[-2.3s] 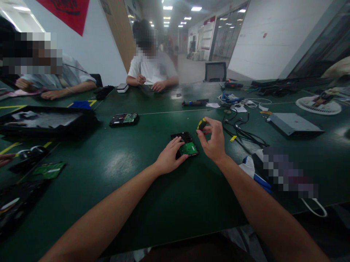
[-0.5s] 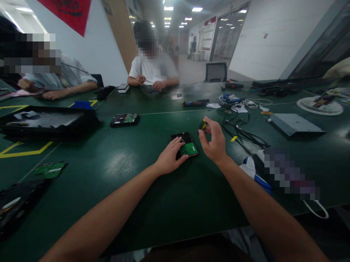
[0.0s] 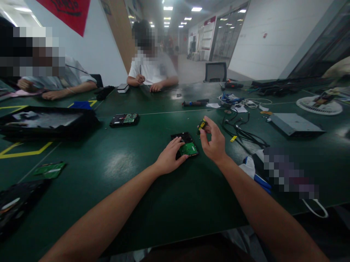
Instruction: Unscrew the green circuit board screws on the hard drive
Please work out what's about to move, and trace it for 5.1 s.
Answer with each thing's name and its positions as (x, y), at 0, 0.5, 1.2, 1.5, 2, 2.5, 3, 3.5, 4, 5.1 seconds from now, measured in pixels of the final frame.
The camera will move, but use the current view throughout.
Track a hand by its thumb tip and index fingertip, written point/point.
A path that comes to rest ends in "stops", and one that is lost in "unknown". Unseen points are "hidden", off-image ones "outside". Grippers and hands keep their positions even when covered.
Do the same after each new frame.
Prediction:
right hand: (202, 132)/(205, 117) (202, 131)/(204, 117) (200, 127)/(200, 120) (198, 126)/(197, 123) (198, 124)/(195, 122) (201, 121)/(198, 121) (202, 120)/(195, 121) (200, 122)/(198, 124) (202, 122)/(201, 123) (197, 121)/(195, 123)

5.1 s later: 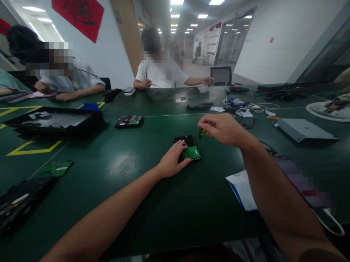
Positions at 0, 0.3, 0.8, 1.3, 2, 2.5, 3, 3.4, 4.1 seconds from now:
right hand: (201, 125)/(199, 127) (202, 125)/(198, 127) (203, 124)/(199, 126) (202, 125)/(202, 127) (201, 124)/(201, 122) stops

